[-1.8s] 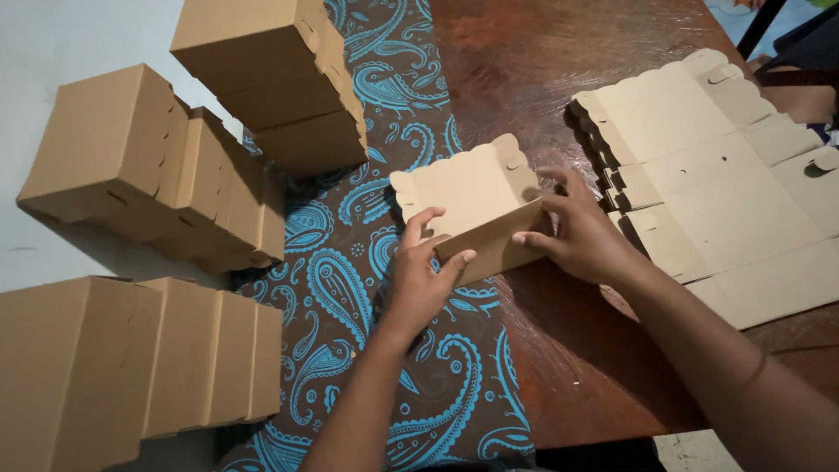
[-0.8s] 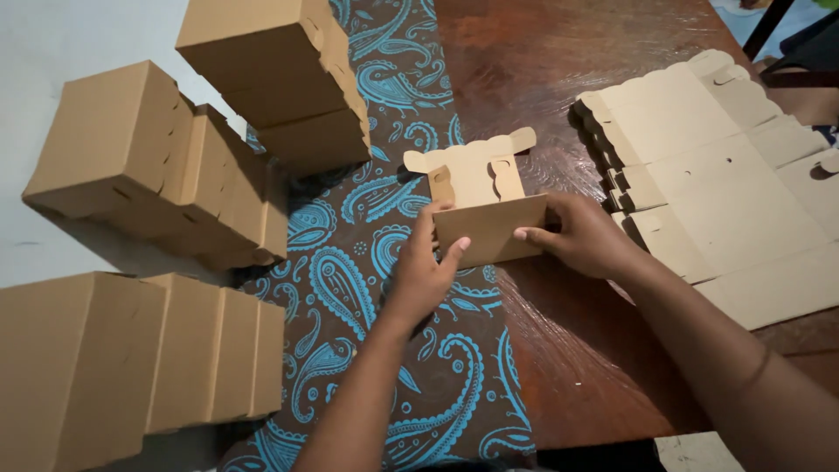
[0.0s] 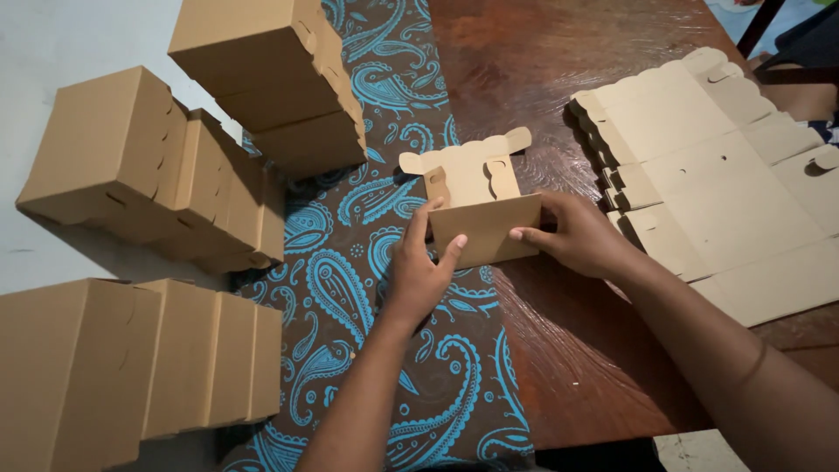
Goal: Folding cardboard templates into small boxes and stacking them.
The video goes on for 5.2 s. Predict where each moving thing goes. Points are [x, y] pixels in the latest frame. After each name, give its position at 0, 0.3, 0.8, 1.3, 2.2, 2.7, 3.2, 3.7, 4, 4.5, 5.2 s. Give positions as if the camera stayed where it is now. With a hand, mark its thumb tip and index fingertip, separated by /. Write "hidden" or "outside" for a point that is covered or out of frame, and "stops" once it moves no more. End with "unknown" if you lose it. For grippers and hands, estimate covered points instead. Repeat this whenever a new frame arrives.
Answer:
cardboard box template with scalloped flaps: [476, 206] [475, 204] [476, 208] [480, 216] [492, 247] [494, 246] [499, 258] [508, 272] [508, 269] [509, 269] [510, 275]
left hand: [463, 240]/[441, 199] [458, 242]/[428, 184] [459, 247]/[444, 194] [461, 249]/[448, 202] [471, 271]/[452, 236] [476, 269]/[449, 193] [480, 284]/[458, 214] [488, 292]/[462, 227] [484, 288]/[460, 226] [485, 286]/[469, 244] [487, 324]/[485, 259]
right hand: [511, 236]/[517, 220] [509, 231]/[507, 172] [516, 230]/[509, 180] [520, 234]/[506, 193] [517, 255]/[513, 234] [507, 244]/[529, 148] [521, 210]/[511, 199] [529, 213]/[520, 202] [530, 212]/[527, 206] [532, 228]/[533, 220] [523, 241]/[517, 214]

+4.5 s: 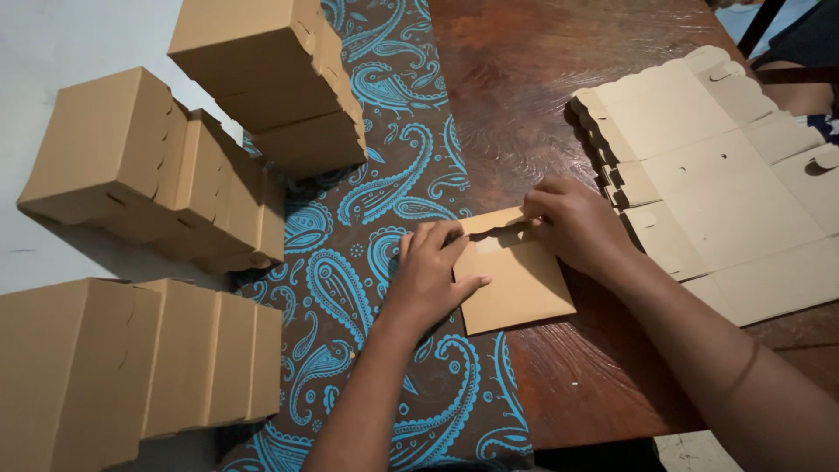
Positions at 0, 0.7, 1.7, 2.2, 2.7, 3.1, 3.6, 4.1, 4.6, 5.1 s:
cardboard box template with scalloped flaps: [509, 269] [510, 275] [492, 240] [489, 240] [489, 241] [489, 240] [487, 239] [482, 237] [485, 237] [480, 231]
left hand: [485, 286]/[469, 244] [486, 324]/[485, 259] [489, 298]/[487, 282] [487, 300]/[488, 279] [492, 301]/[493, 275] [492, 295]/[482, 275] [489, 296]/[478, 260] [491, 285]/[484, 245] [473, 262]/[480, 231] [467, 247]/[463, 218]
right hand: [532, 228]/[533, 220] [523, 241]/[517, 214] [518, 234]/[512, 237] [510, 243]/[511, 244] [508, 245]/[513, 243] [509, 242]/[511, 243] [509, 245]/[504, 241] [505, 279]/[495, 265] [510, 294]/[502, 276] [499, 271]/[489, 264]

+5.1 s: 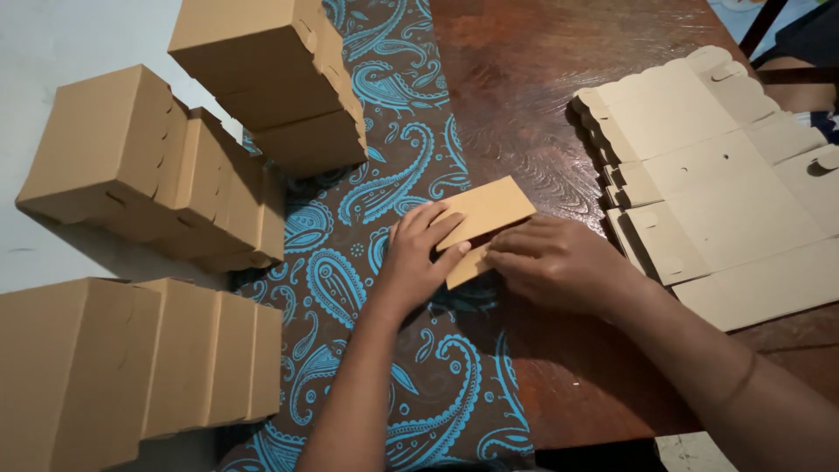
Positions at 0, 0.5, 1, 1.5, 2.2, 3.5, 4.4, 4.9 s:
cardboard box template with scalloped flaps: [481, 231] [489, 266] [492, 275] [490, 276] [486, 278] [466, 215] [468, 186] [461, 187]
left hand: [468, 247]/[464, 218] [458, 233]/[457, 246] [463, 237]/[453, 235] [463, 243]/[446, 229] [470, 284]/[462, 238] [470, 260]/[477, 233] [479, 272]/[484, 239] [500, 272]/[501, 266]
right hand: [500, 272]/[491, 265] [503, 272]/[478, 264] [494, 271]/[488, 272] [482, 276]/[476, 260] [478, 280]/[473, 233] [508, 223]/[516, 172] [511, 218]/[514, 186] [566, 169]/[555, 157]

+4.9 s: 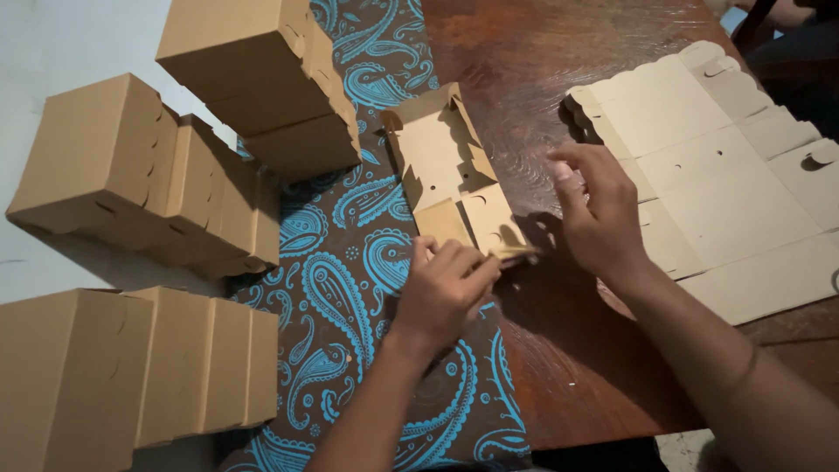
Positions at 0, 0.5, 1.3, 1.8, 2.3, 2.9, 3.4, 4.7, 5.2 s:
left hand: [495, 271]/[496, 266] [524, 312]/[529, 273] [521, 292]/[510, 254] [493, 257]/[490, 247] [493, 258]/[498, 244] [489, 254]/[495, 240] [485, 255]/[494, 241] [486, 254]/[493, 236] [447, 258]/[460, 226]
right hand: [558, 167]/[548, 156] [511, 223]/[509, 183] [530, 213]/[516, 186] [507, 227]/[501, 203] [501, 230]/[492, 203] [496, 238]/[488, 209] [510, 234]/[503, 198] [499, 245]/[495, 220] [480, 263]/[474, 234]

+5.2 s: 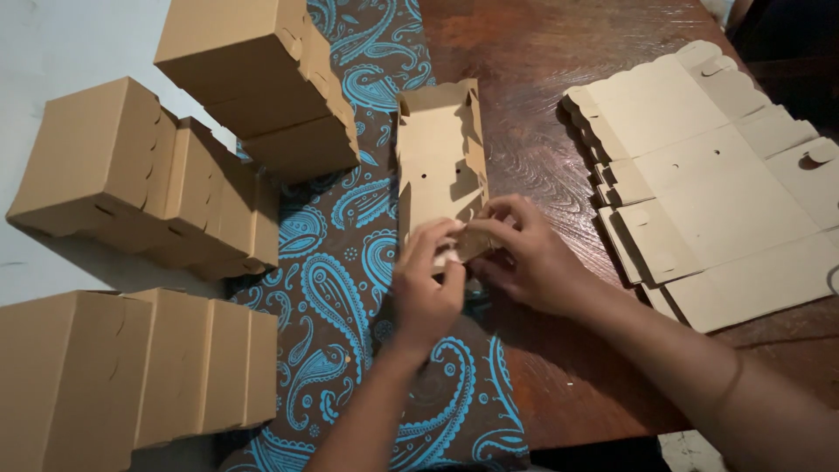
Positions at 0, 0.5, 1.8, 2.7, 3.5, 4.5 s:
cardboard box template with scalloped flaps: [442, 180] [452, 175] [457, 169] [460, 168] [460, 168] [452, 181]
left hand: [446, 259]/[458, 227] [397, 242]/[419, 208] [421, 232]/[397, 199] [423, 239]/[400, 195] stops
right hand: [479, 263]/[473, 234] [511, 247]/[509, 238] [432, 239]/[429, 235] [437, 240]/[432, 232] [442, 254]/[428, 218] [433, 253]/[427, 213]

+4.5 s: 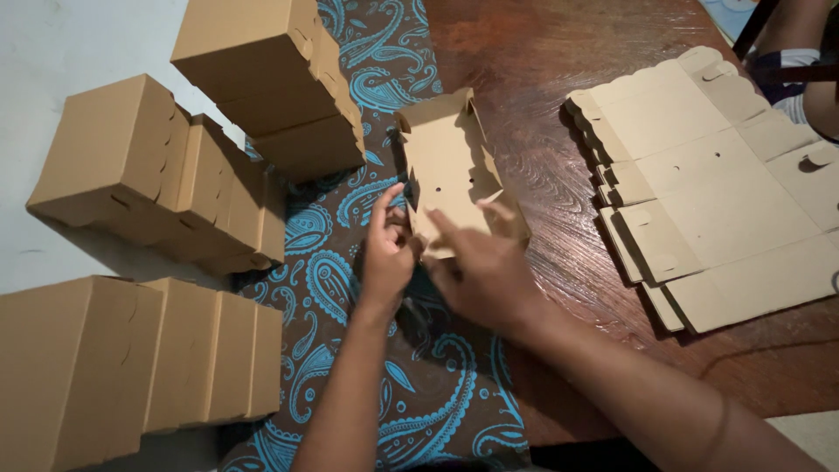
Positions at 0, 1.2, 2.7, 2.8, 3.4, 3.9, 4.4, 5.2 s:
cardboard box template with scalloped flaps: [456, 181] [452, 181] [454, 195] stops
left hand: [430, 236]/[404, 189] [490, 168]/[490, 166] [503, 202]/[497, 181] [512, 205]/[501, 184] [523, 227]/[504, 194] stops
right hand: [436, 250]/[431, 210] [507, 186]/[503, 161] [513, 182]/[512, 162] stops

